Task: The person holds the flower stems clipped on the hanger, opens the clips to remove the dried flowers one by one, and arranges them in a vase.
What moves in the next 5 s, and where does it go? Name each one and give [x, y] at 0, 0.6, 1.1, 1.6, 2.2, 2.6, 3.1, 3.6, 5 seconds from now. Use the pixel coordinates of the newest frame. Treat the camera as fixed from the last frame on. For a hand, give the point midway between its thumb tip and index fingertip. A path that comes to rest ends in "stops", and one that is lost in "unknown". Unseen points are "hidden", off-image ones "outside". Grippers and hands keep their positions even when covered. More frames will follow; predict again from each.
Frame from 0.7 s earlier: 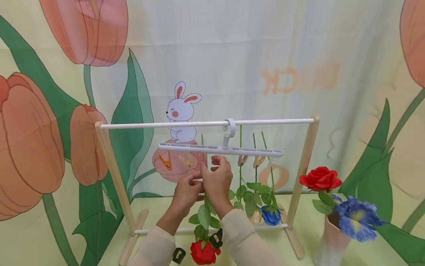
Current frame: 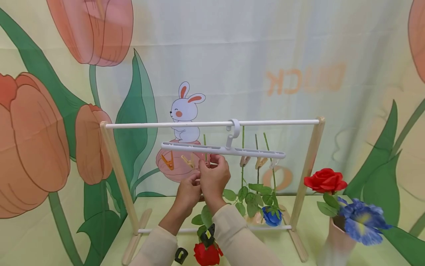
red rose with leafy stem: [206, 222] [205, 223] [206, 223] [206, 225] [206, 226] [207, 228] [208, 233] [207, 236] [188, 222]
left hand: [207, 175] [207, 176] [208, 176] [208, 178] [207, 179] [207, 184] [208, 190] [207, 196] [203, 184]
right hand: [206, 155] [207, 155] [207, 155] [208, 154] [207, 155] [207, 156] [207, 155] [207, 155] [223, 161]

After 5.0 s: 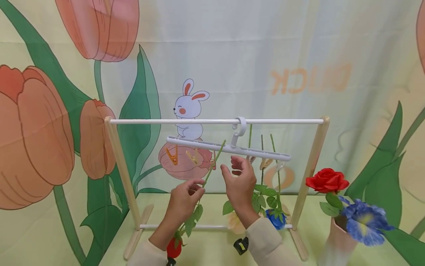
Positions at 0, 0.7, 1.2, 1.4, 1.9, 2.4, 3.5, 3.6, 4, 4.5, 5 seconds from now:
red rose with leafy stem: [191, 219] [165, 195] [162, 189] [163, 188] [164, 189] [163, 189] [213, 148] [221, 145] [246, 144] [278, 146] [295, 151]
large peach rose with leafy stem: [234, 218] [234, 218] [234, 218] [234, 218] [234, 218] [234, 218] [234, 218] [234, 218] [234, 218] [247, 204] [251, 205]
left hand: [206, 182] [210, 178] [211, 178] [213, 178] [213, 180] [213, 180] [224, 188] [225, 185] [234, 178] [243, 170] [246, 172]
right hand: [226, 159] [222, 173] [219, 178] [219, 178] [219, 180] [220, 178] [244, 172] [248, 172] [261, 173] [281, 180] [294, 185]

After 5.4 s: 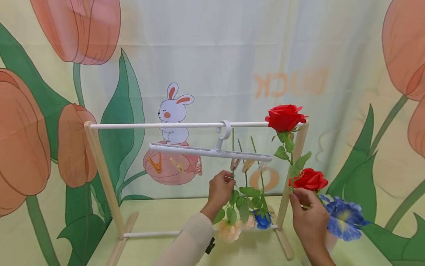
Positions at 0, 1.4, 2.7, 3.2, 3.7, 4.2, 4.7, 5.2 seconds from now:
red rose with leafy stem: [290, 152] [345, 155] [324, 181] [324, 185] stops
right hand: [286, 187] [324, 189] [303, 181] [262, 174] [240, 166] [236, 163] [235, 160] [236, 159]

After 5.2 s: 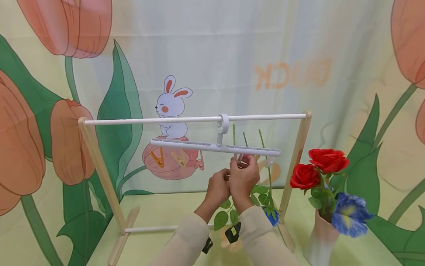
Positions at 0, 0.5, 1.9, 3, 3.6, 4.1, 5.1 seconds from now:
large peach rose with leafy stem: [232, 210] [232, 211] [223, 215] [200, 226] [189, 230] [168, 215] [167, 196]
left hand: [233, 174] [233, 174] [226, 180] [208, 201] [202, 204] [203, 196] [209, 193]
right hand: [236, 154] [236, 154] [236, 155] [237, 156] [241, 159] [242, 166] [216, 191]

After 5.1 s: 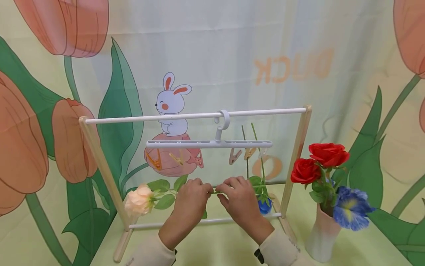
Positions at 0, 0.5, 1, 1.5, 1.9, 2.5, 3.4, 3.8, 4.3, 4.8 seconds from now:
large peach rose with leafy stem: [169, 193] [169, 193] [173, 187] [186, 178] [210, 164] [262, 150] [316, 148] [351, 131] [373, 123] [359, 132]
small pale rose with dark stem: [248, 174] [248, 174] [248, 174] [248, 174] [248, 174] [248, 174] [248, 197] stops
left hand: [210, 189] [212, 190] [216, 188] [225, 200] [226, 199] [242, 176] [250, 171] stops
right hand: [217, 188] [217, 189] [221, 187] [230, 183] [242, 180] [273, 178] [310, 178] [325, 172] [338, 169] [334, 174]

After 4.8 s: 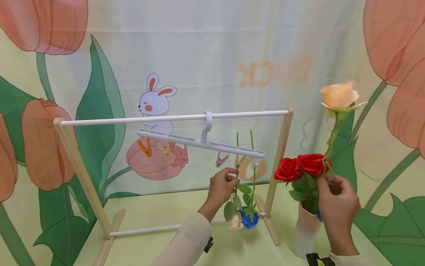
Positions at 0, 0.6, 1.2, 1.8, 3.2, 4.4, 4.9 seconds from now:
large peach rose with leafy stem: [335, 133] [340, 155] [337, 155] [353, 164] [332, 200] stops
right hand: [314, 172] [330, 166] [321, 166] [320, 165] [240, 156] stops

